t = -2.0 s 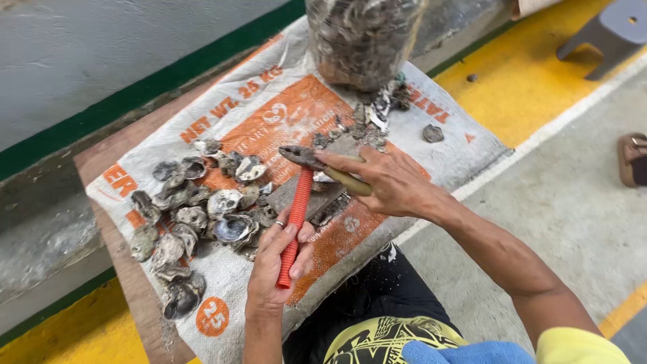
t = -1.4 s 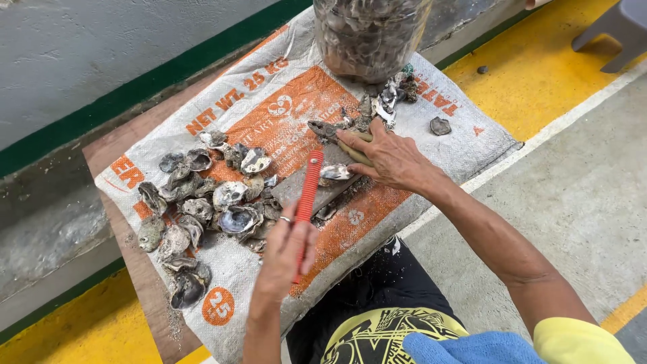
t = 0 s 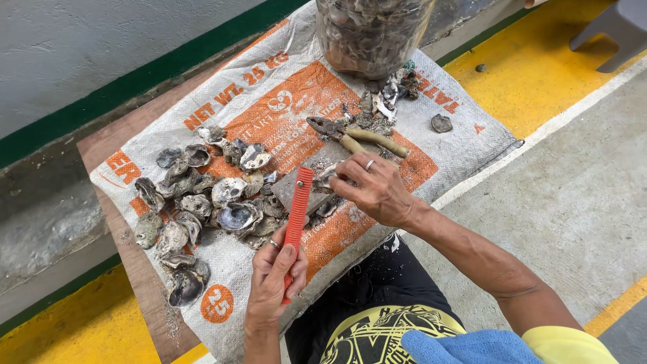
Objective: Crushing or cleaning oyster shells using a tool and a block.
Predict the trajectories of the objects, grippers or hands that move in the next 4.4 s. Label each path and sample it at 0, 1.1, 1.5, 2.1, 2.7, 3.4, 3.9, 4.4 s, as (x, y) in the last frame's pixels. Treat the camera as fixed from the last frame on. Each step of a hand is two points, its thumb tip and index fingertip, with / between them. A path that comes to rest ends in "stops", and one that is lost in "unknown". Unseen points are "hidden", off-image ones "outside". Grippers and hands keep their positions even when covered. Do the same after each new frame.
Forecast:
red ribbed tube tool with nail: (295, 233) (265, 232) (271, 233) (327, 178) (347, 181) stops
small white-gray oyster shell: (328, 176) (330, 92) hidden hidden hidden hidden hidden hidden
pile of oyster shells: (202, 205) (202, 205) (202, 205) (202, 205) (210, 209) (207, 205) (219, 200) (215, 210)
left hand: (290, 247)/(303, 222) (268, 243)/(276, 225) (275, 242)/(282, 223) (270, 223)/(267, 208) (182, 219)/(166, 208) (211, 208)/(189, 199) (268, 160)/(246, 125) (230, 204)/(234, 189)
right hand: (340, 186)/(333, 182) (345, 98)/(338, 93) unknown

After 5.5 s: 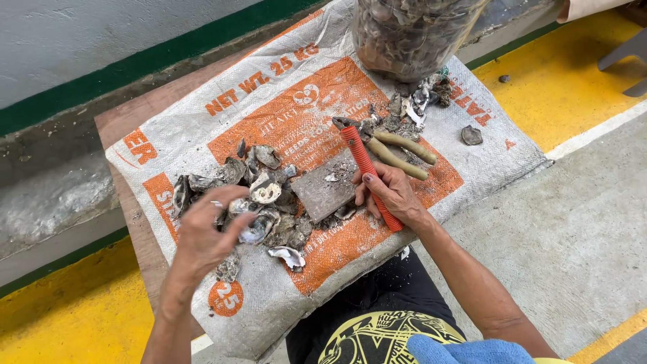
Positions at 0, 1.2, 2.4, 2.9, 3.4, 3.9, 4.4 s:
red ribbed tube tool with nail: (371, 179) (370, 176) (370, 176) (373, 183) (318, 177) (286, 181) (290, 187)
round gray oyster shell with pearly inside: hidden hidden (255, 155) (337, 158) stops
left hand: (250, 218)/(243, 194) (273, 224)/(249, 199) (250, 158)/(256, 149) (330, 143)/(333, 133) (319, 200)/(309, 172) (277, 197)/(281, 184) (285, 198)/(284, 184)
right hand: (366, 175)/(357, 184) (366, 174)/(355, 182) (365, 173)/(355, 180) (378, 174)/(360, 177) (330, 192)/(322, 175) (369, 164)/(373, 124) (374, 157)/(372, 123)

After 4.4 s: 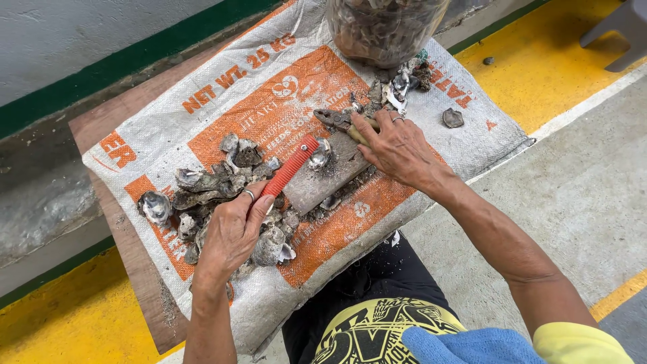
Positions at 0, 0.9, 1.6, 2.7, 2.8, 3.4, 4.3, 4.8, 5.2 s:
red ribbed tube tool with nail: (275, 185) (283, 176) (277, 182) (277, 178) (275, 181) (276, 188) (277, 202) stops
pliers with olive handles: (361, 129) (346, 108) (331, 147) (333, 145) (332, 146) (368, 116) (326, 135) (323, 153) (323, 154)
left hand: (270, 197)/(268, 183) (278, 189)/(268, 184) (277, 188)/(267, 187) (277, 187)/(268, 185) (275, 187)/(266, 184) (273, 199)/(269, 197) (285, 197)/(284, 200) (280, 198)/(277, 216) (284, 197)/(283, 214)
right hand: (359, 151)/(355, 116) (350, 162)/(335, 115) (345, 176)/(318, 141) (344, 166)/(322, 126) (349, 171)/(324, 131) (369, 154)/(368, 101) (346, 170)/(319, 128) (338, 173)/(307, 137) (335, 173)/(303, 134)

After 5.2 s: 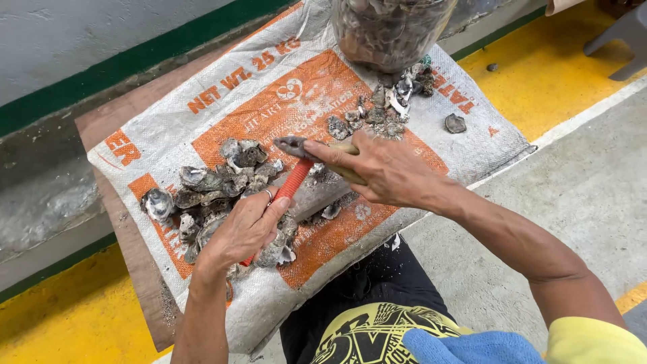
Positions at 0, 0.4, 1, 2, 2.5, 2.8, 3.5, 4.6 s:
red ribbed tube tool with nail: (279, 203) (282, 203) (279, 201) (260, 216) (262, 215) (258, 209) (285, 191) (291, 191)
pliers with olive handles: (328, 156) (333, 136) (327, 154) (370, 155) (362, 184) (363, 178) (355, 147) (341, 141)
round gray oyster shell with pearly inside: (318, 169) (318, 169) (318, 169) (318, 169) (318, 169) (321, 159) (340, 167) (340, 167)
left hand: (287, 197)/(286, 214) (288, 197)/(289, 211) (286, 200)/(282, 217) (250, 208)/(278, 217) (252, 202)/(279, 212) (254, 199)/(275, 208) (293, 196)/(281, 192) (299, 194)/(282, 203)
right hand: (338, 175)/(308, 136) (346, 167)/(325, 122) (346, 173)/(315, 140) (373, 189)/(366, 141) (368, 208)/(357, 170) (369, 206)/(357, 165) (367, 183)/(351, 136) (354, 173)/(334, 131)

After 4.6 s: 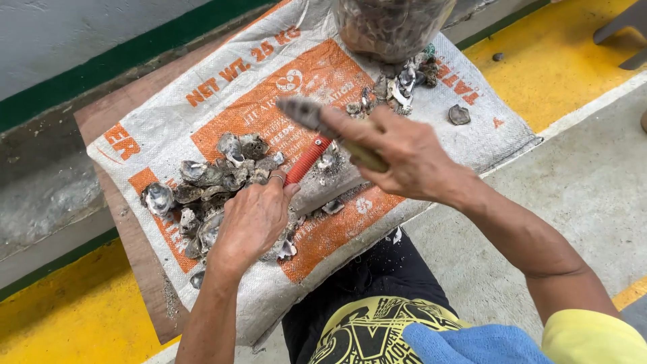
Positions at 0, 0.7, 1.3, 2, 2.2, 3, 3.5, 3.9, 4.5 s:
pliers with olive handles: (338, 130) (343, 129) (349, 105) (348, 102) (338, 139) (340, 138) (340, 150) (336, 142) (340, 114)
right hand: (352, 163)/(330, 120) (372, 169)/(341, 118) (366, 155)/(349, 107) (368, 156)/(344, 104) (357, 162)/(328, 125) (357, 166)/(325, 129) (359, 171)/(327, 130) (351, 168)/(319, 131) (363, 163)/(333, 107)

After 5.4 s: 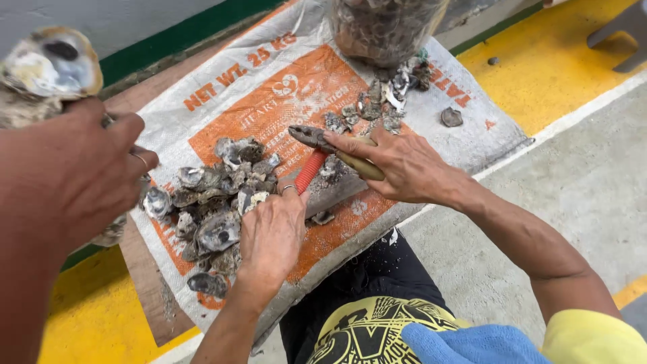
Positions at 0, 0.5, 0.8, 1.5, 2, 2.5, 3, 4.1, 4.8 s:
red ribbed tube tool with nail: (297, 188) (296, 194) (297, 194) (297, 190) (298, 194) (301, 193) (286, 196) (293, 229) (265, 251)
pliers with olive handles: (341, 148) (338, 155) (329, 156) (329, 151) (336, 123) (339, 118) (354, 135) (364, 158) (363, 171)
left hand: (306, 200)/(288, 206) (304, 201)/(284, 207) (305, 202)/(286, 210) (304, 201)/(286, 209) (307, 202)/(289, 212) (307, 203)/(290, 209) (291, 199)/(282, 202) (282, 223)/(308, 241) (253, 252)/(290, 255)
right hand: (351, 175)/(326, 140) (353, 180)/(325, 141) (339, 179)/(314, 140) (343, 173)/(311, 140) (348, 168)/(329, 119) (353, 167)/(336, 118) (358, 177)/(350, 121) (368, 186)/(360, 144) (309, 208)/(294, 179)

